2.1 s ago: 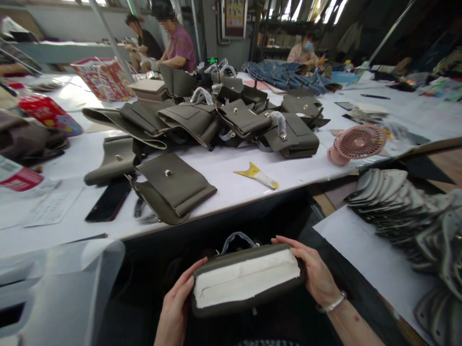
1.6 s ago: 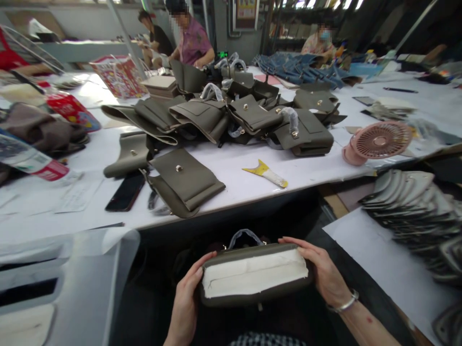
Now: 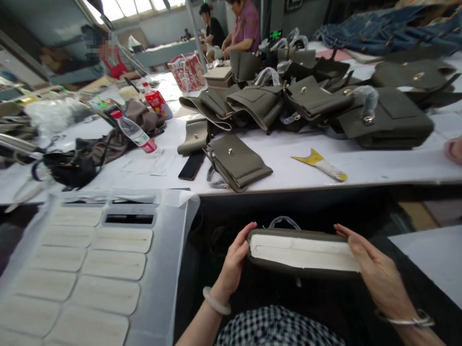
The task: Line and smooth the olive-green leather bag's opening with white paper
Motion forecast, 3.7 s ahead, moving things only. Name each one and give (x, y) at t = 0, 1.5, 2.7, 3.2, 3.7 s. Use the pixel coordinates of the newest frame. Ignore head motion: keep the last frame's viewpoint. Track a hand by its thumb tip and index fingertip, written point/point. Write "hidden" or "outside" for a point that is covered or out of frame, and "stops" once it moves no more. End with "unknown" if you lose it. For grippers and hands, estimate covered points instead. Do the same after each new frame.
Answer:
olive-green leather handbag: (303, 256) (311, 263) (280, 244) (302, 253) (302, 253)
left hand: (245, 239)/(253, 225) (249, 239)/(253, 226) (249, 238)/(259, 228) (217, 251)/(220, 244) (437, 154)/(401, 164)

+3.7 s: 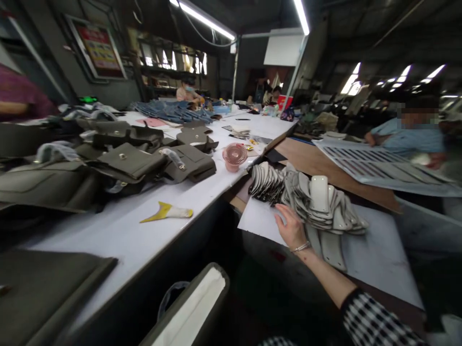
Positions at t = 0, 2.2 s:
left hand: (194, 189)/(195, 196) outside
right hand: (276, 214)/(274, 207) (218, 290)/(221, 289)

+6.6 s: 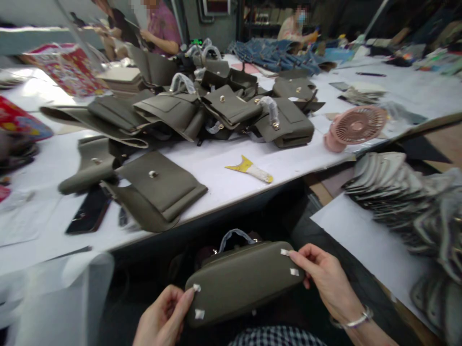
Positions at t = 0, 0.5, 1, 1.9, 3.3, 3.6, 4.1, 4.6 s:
olive-green leather handbag: (245, 286) (254, 286) (249, 289) (245, 289) (254, 275) (254, 289) (254, 285) (255, 281)
olive leather base panel with four studs: (245, 281) (253, 278) (249, 277) (244, 282) (253, 271) (250, 280) (250, 277) (253, 274)
left hand: (197, 288)/(188, 311) (193, 287)/(188, 306) (195, 292)/(189, 309) (194, 297)/(209, 279) (233, 282)/(234, 260) (230, 284)/(232, 260) (230, 282)/(232, 259) (226, 280)/(230, 258)

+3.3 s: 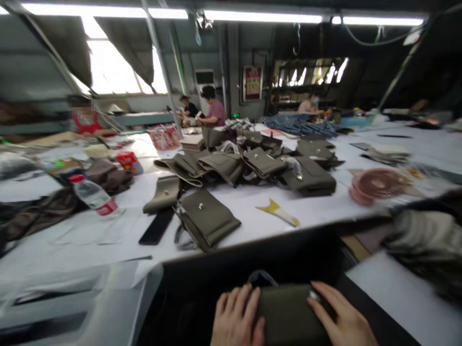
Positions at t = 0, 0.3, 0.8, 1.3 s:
olive-green leather handbag: (283, 317) (283, 332) (283, 326) (284, 324)
olive leather base panel with four studs: (282, 312) (279, 322) (279, 316) (281, 316)
right hand: (313, 298)/(312, 287) (316, 298)/(318, 293) (320, 297)/(324, 304) (318, 290)/(321, 299)

